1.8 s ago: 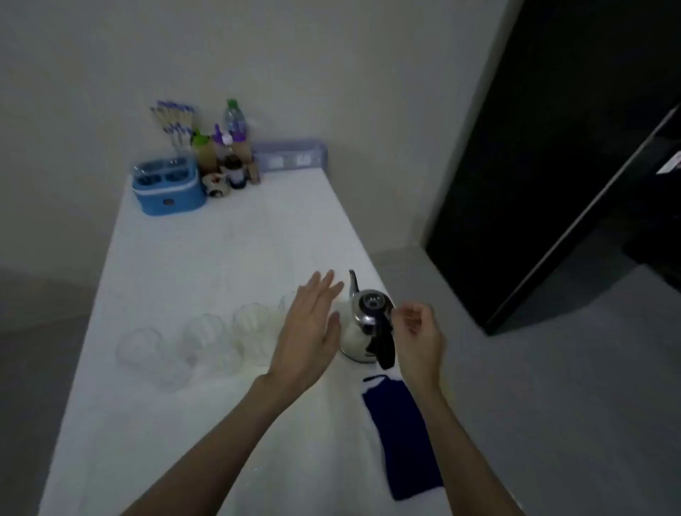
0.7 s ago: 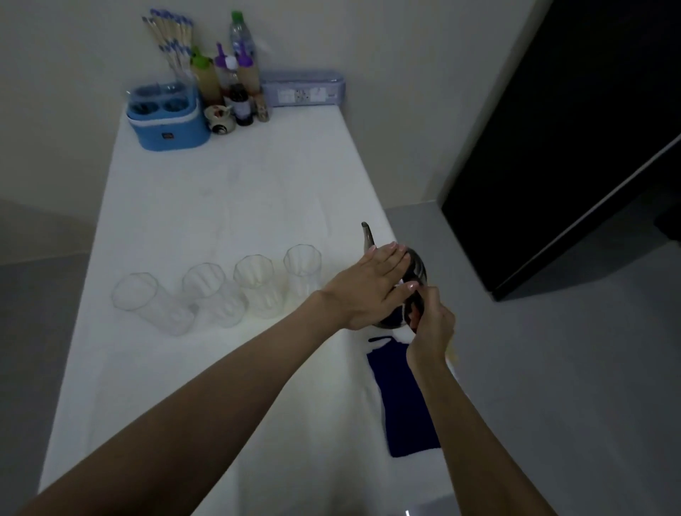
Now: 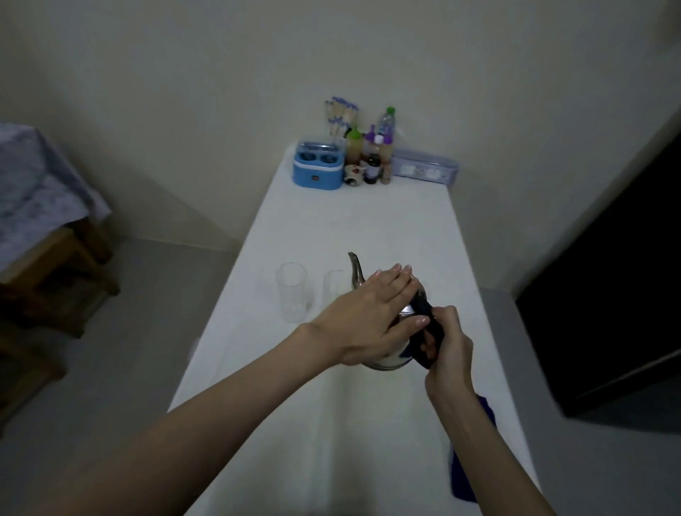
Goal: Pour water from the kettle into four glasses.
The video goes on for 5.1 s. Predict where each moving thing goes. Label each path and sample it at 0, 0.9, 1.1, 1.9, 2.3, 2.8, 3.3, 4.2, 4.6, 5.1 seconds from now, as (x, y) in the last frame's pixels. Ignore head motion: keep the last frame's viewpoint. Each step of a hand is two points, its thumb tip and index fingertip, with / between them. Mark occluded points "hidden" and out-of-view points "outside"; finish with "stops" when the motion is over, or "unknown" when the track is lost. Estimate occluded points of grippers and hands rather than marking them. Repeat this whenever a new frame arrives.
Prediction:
steel kettle with black handle: (396, 328) (348, 316) (350, 316) (356, 315) (355, 312) (356, 310) (357, 311) (360, 311) (359, 309) (354, 307)
left hand: (420, 316)/(415, 274) (345, 292)/(344, 262) (347, 290)/(345, 261) (350, 287)/(348, 259) (347, 285)/(345, 257) (346, 283)/(344, 253) (346, 283)/(344, 255) (349, 284)/(345, 254) (349, 282)/(345, 252) (365, 282)/(363, 247)
right hand: (428, 311)/(423, 326) (365, 275)/(361, 298) (366, 272)/(364, 297) (367, 269)/(367, 294) (365, 266)/(367, 292) (364, 262)/(366, 289) (364, 262)/(366, 290) (366, 261)/(369, 290) (367, 260)/(368, 289) (380, 279)/(381, 292)

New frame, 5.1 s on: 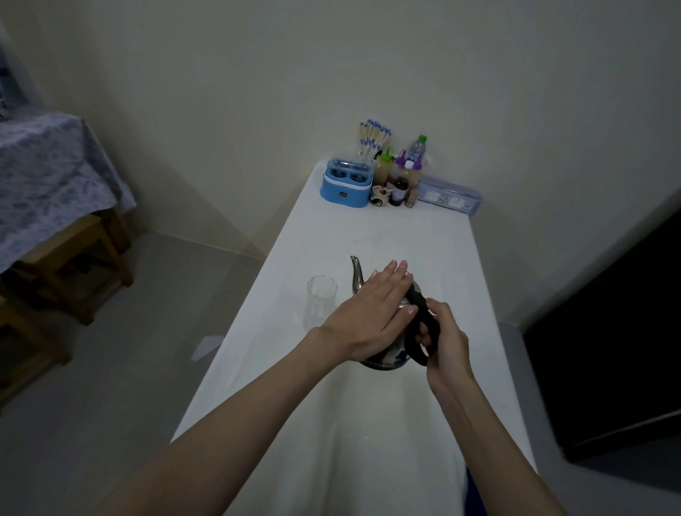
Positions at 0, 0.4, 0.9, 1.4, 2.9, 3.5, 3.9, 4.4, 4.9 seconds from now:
steel kettle with black handle: (396, 328) (431, 343) (451, 349) (467, 346) (458, 341) (457, 344) (457, 344) (449, 347) (451, 347)
left hand: (410, 304)/(408, 270) (437, 311)/(432, 282) (443, 317)/(434, 291) (451, 315)/(444, 287) (441, 312)/(431, 284) (440, 314)/(431, 286) (440, 314)/(432, 286) (438, 314)/(430, 285) (465, 314)/(462, 283)
right hand: (422, 303)/(423, 316) (452, 304)/(453, 323) (460, 297)/(460, 327) (468, 294)/(474, 324) (457, 287)/(464, 320) (455, 289)/(460, 323) (455, 291)/(461, 325) (455, 292)/(457, 327) (481, 308)/(477, 323)

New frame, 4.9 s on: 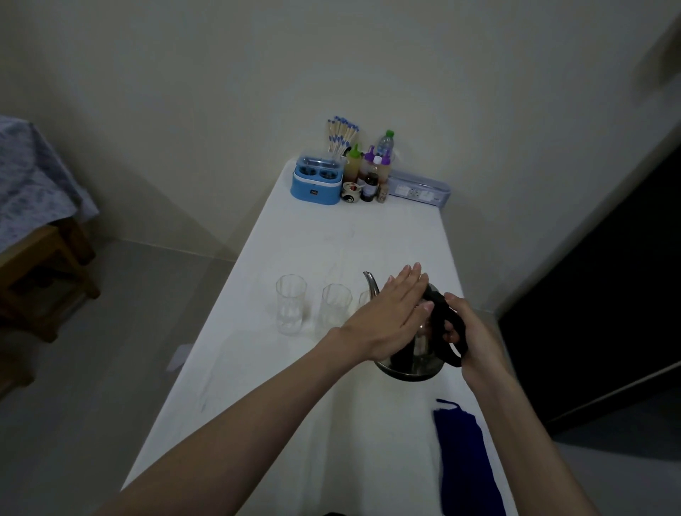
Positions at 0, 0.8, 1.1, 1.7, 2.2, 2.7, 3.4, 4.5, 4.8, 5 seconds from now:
steel kettle with black handle: (415, 336) (458, 341) (463, 338) (469, 335) (464, 332) (462, 331) (460, 331) (460, 328) (460, 334) (453, 347)
left hand: (425, 303)/(423, 273) (444, 311)/(431, 287) (445, 311)/(434, 285) (448, 308)/(435, 281) (441, 306)/(429, 279) (440, 306)/(427, 279) (438, 305)/(425, 278) (438, 302)/(426, 275) (440, 305)/(429, 277) (444, 314)/(434, 285)
right hand: (442, 296)/(439, 311) (453, 291)/(460, 319) (456, 289)/(466, 318) (457, 286)/(469, 314) (451, 282)/(464, 311) (448, 282)/(463, 311) (444, 282)/(458, 310) (447, 278)/(460, 307) (452, 283)/(462, 313) (454, 301)/(457, 325)

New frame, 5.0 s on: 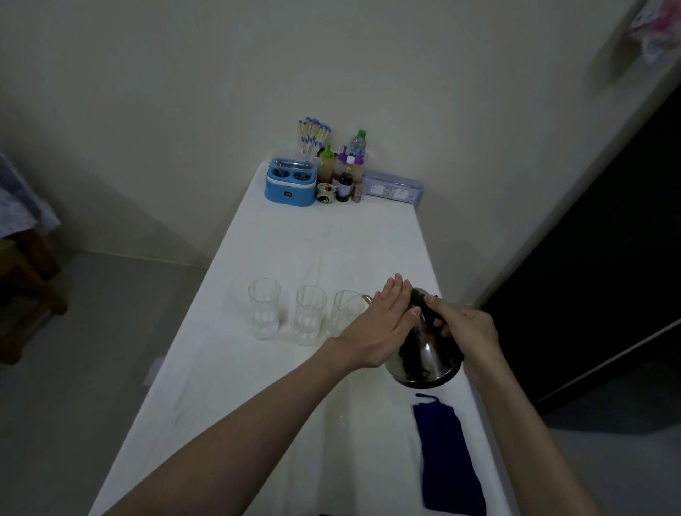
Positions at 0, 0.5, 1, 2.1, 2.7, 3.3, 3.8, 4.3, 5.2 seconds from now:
steel kettle with black handle: (424, 342) (445, 346) (467, 341) (475, 329) (477, 328) (479, 323) stops
left hand: (414, 309)/(404, 282) (449, 314)/(438, 287) (451, 311)/(438, 290) (456, 303)/(441, 278) (457, 301)/(441, 277) (458, 297)/(442, 273) (454, 296)/(437, 272) stops
right hand: (423, 296)/(427, 319) (461, 306)/(458, 321) (459, 294)/(462, 312) (459, 279)/(473, 304) (457, 277)/(474, 302) (457, 273)/(475, 298) (455, 271)/(473, 296) stops

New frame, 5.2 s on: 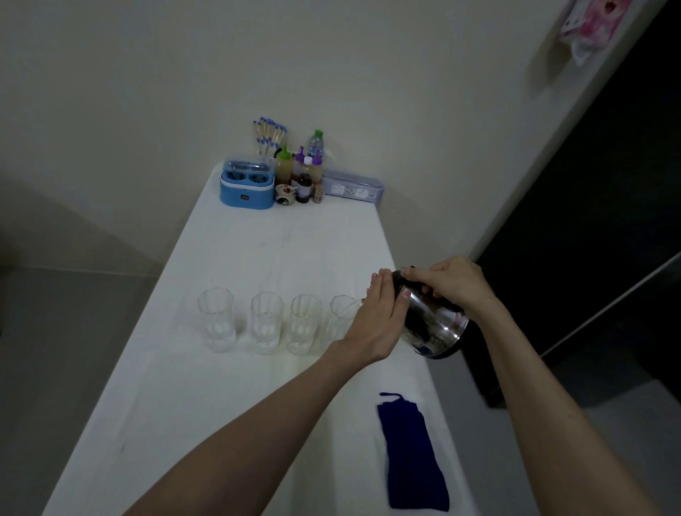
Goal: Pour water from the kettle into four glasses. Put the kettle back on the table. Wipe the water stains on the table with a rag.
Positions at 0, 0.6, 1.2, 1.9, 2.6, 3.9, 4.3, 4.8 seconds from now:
steel kettle with black handle: (428, 316) (426, 314) (425, 311) (419, 311) (416, 315) (403, 346) stops
dark blue rag: (412, 454) (412, 454) (412, 454) (412, 454) (412, 454) (412, 454) (412, 454) (372, 418)
left hand: (403, 293)/(389, 270) (401, 291)/(386, 268) (398, 290)/(381, 269) (391, 292)/(377, 270) (390, 296)/(375, 274) (418, 343)/(410, 322) (405, 354)/(405, 327) (288, 425)/(276, 398)
right hand: (401, 269)/(421, 292) (400, 268)/(420, 291) (397, 266)/(419, 288) (390, 269)/(413, 291) (388, 273)/(409, 296) (421, 357)/(424, 358) (420, 384)/(421, 389) (374, 429)/(371, 404)

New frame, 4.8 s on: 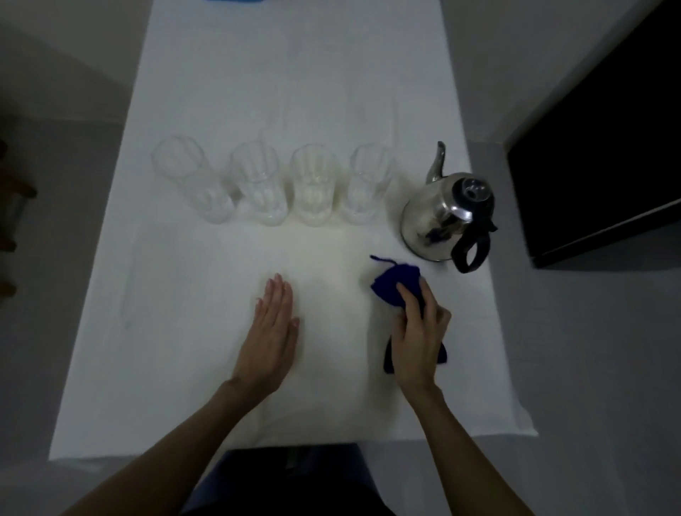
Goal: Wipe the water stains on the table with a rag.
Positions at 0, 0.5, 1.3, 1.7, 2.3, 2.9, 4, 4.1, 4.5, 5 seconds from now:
dark blue rag: (404, 309) (366, 268) (293, 272) (345, 302) (253, 329) (227, 305) (223, 279) (231, 266) (187, 261) (203, 350)
left hand: (297, 316)/(285, 282) (174, 304)/(153, 279) (170, 309)/(147, 282) (167, 313)/(148, 286) (139, 328)/(119, 301) (140, 328)/(120, 300) (119, 339)/(99, 312) (120, 340)/(100, 312) (119, 339)/(98, 312) (110, 341)/(93, 312)
right hand: (406, 316)/(404, 289) (360, 272)/(364, 246) (298, 277)/(289, 254) (355, 306)/(344, 282) (272, 338)/(243, 323) (240, 311)/(220, 292) (250, 280)/(231, 255) (252, 272)/(239, 240) (220, 265)/(190, 240) (230, 348)/(199, 356)

